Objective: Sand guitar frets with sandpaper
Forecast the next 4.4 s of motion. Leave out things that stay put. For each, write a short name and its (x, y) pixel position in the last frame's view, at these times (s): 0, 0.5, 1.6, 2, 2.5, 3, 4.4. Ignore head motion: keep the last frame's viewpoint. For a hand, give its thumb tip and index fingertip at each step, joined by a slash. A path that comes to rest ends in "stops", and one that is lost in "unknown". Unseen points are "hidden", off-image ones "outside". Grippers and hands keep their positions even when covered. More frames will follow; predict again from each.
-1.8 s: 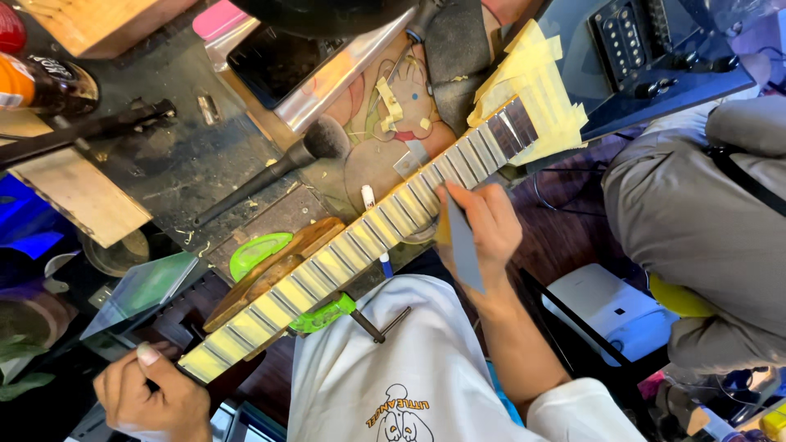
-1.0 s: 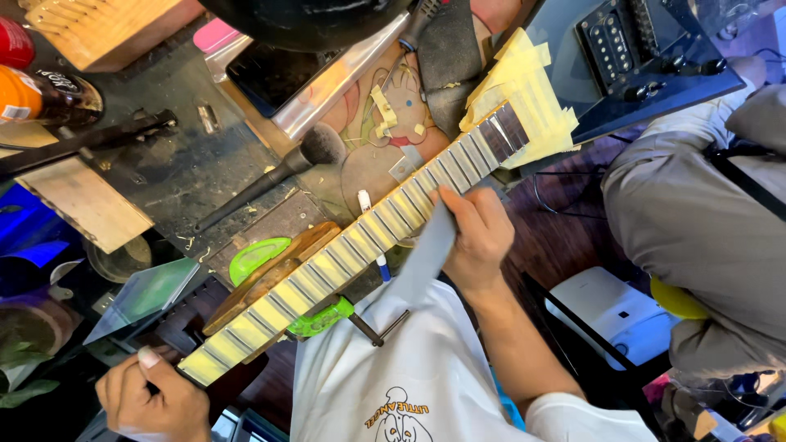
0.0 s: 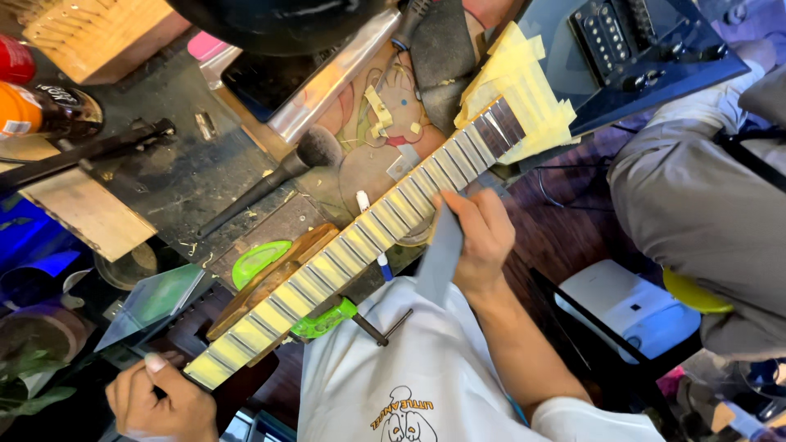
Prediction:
folded gray and yellow sandpaper strip: (440, 254) (424, 213) (452, 250) (465, 254) (423, 230) (444, 249) (427, 241)
right hand: (437, 191)/(442, 182) (417, 177)/(417, 171) (439, 202)/(439, 199) (448, 208)/(455, 198) (430, 182)/(425, 175) (444, 186)/(442, 176) (432, 184)/(437, 179)

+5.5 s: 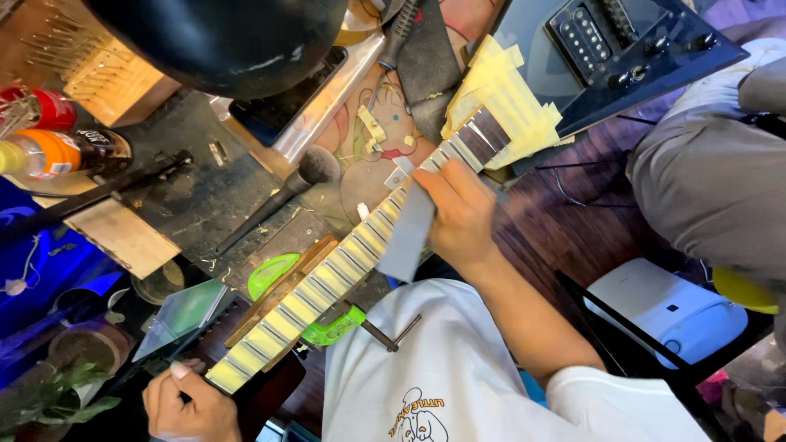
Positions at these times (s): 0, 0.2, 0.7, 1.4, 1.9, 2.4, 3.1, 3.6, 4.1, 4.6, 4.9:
folded gray and yellow sandpaper strip: (408, 231) (458, 257) (490, 277) (388, 211) (396, 206) (485, 352) (581, 416) (600, 404) (600, 432) outside outside
left hand: (176, 364)/(201, 362) (173, 361)/(201, 361) (177, 364)/(207, 367) (174, 362)/(203, 363) (175, 362)/(200, 360) (161, 400)/(170, 382) outside/(529, 437) (535, 410)/(529, 392) outside/(530, 422) outside outside
right hand: (419, 184)/(420, 180) (435, 199)/(438, 191) (458, 226)/(463, 219) (419, 175)/(410, 169) (429, 193)/(418, 186) (460, 335)/(461, 334) outside/(523, 403) (544, 425)/(539, 388) (532, 437)/(532, 426) outside/(521, 402) outside

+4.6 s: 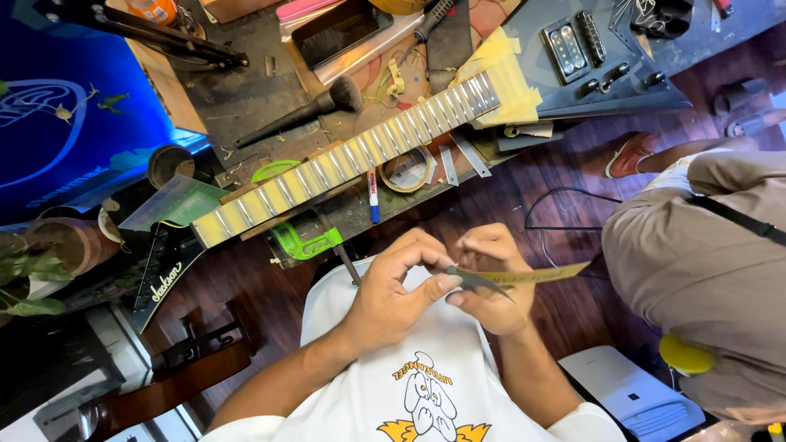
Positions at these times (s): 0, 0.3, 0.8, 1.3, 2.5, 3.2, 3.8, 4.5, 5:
folded gray and yellow sandpaper strip: (504, 280) (508, 322) (496, 340) (484, 351) (526, 271) (542, 270) (499, 282) (463, 329) (395, 343)
left hand: (455, 275)/(452, 267) (456, 303)/(454, 293) (451, 318)/(446, 297) (447, 324)/(437, 307) (457, 301)/(464, 299) (468, 301)/(472, 298) (434, 271)/(434, 269) (415, 313)/(412, 301) (339, 278)/(352, 292)
right hand: (454, 288)/(461, 255) (448, 301)/(460, 287) (441, 311)/(455, 293) (432, 316)/(446, 294) (494, 361)/(465, 315) (490, 370)/(479, 311) (491, 368)/(478, 299) (428, 319)/(423, 303) (385, 298)/(376, 284)

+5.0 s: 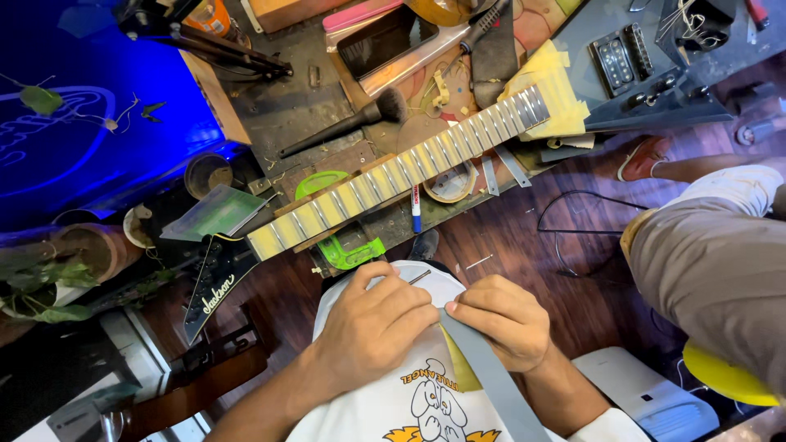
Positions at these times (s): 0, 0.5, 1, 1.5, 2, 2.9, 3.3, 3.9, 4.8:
folded gray and yellow sandpaper strip: (481, 366) (505, 305) (498, 188) (477, 184) (467, 186) (452, 148) (450, 147) (488, 186) (485, 182)
left hand: (423, 302)/(433, 314) (414, 269)/(411, 267) (235, 223)/(230, 223) (227, 218)/(236, 224) (231, 218)/(247, 233) (238, 220)/(253, 236) stops
right hand: (465, 320)/(452, 305) (452, 274)/(442, 261) (480, 164)/(484, 158) (470, 153)/(476, 142) (474, 146)/(476, 137) (469, 140)/(470, 126) (466, 139)/(467, 125) (475, 152)/(478, 146) (477, 145)/(480, 140)

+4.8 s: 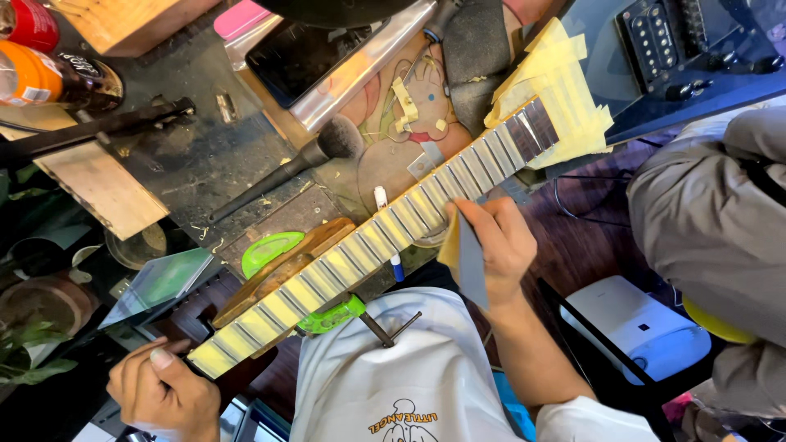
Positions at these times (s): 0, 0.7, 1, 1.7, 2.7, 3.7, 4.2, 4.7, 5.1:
folded gray and yellow sandpaper strip: (467, 255) (471, 262) (486, 266) (469, 257) (448, 241) (487, 266) (450, 252) (429, 194) (457, 227)
right hand: (452, 200)/(455, 193) (443, 218)/(454, 203) (453, 227)/(456, 216) (453, 207)/(457, 197) (412, 230)/(436, 182) (465, 222)/(476, 216) (449, 200)/(451, 192) (443, 188)/(439, 176) (439, 239)/(442, 179)

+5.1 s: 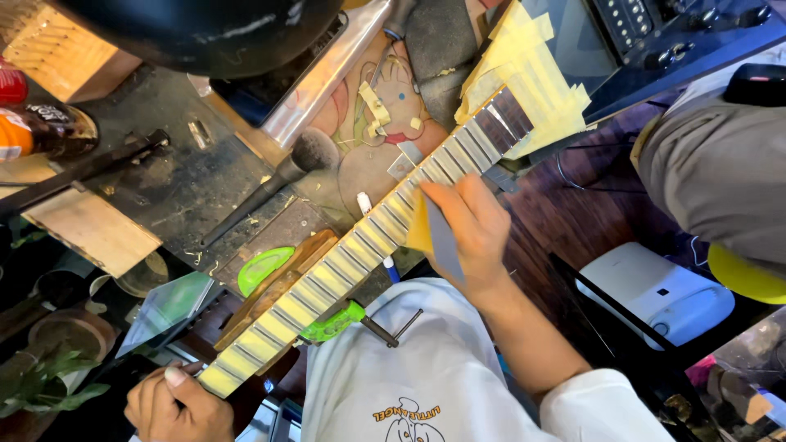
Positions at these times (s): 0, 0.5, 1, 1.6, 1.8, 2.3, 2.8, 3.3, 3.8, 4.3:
folded gray and yellow sandpaper strip: (435, 233) (444, 252) (405, 218) (423, 252) (447, 258) (419, 250) (413, 211) (475, 259) (430, 234) (464, 255)
right hand: (415, 251)/(417, 184) (429, 200)/(436, 190) (418, 184)/(417, 179) (423, 195)/(429, 187) (437, 208)/(430, 193) (429, 196)/(430, 185) (433, 195)/(411, 179) (443, 220)/(447, 213) (425, 197)/(419, 183) (453, 225)/(453, 217)

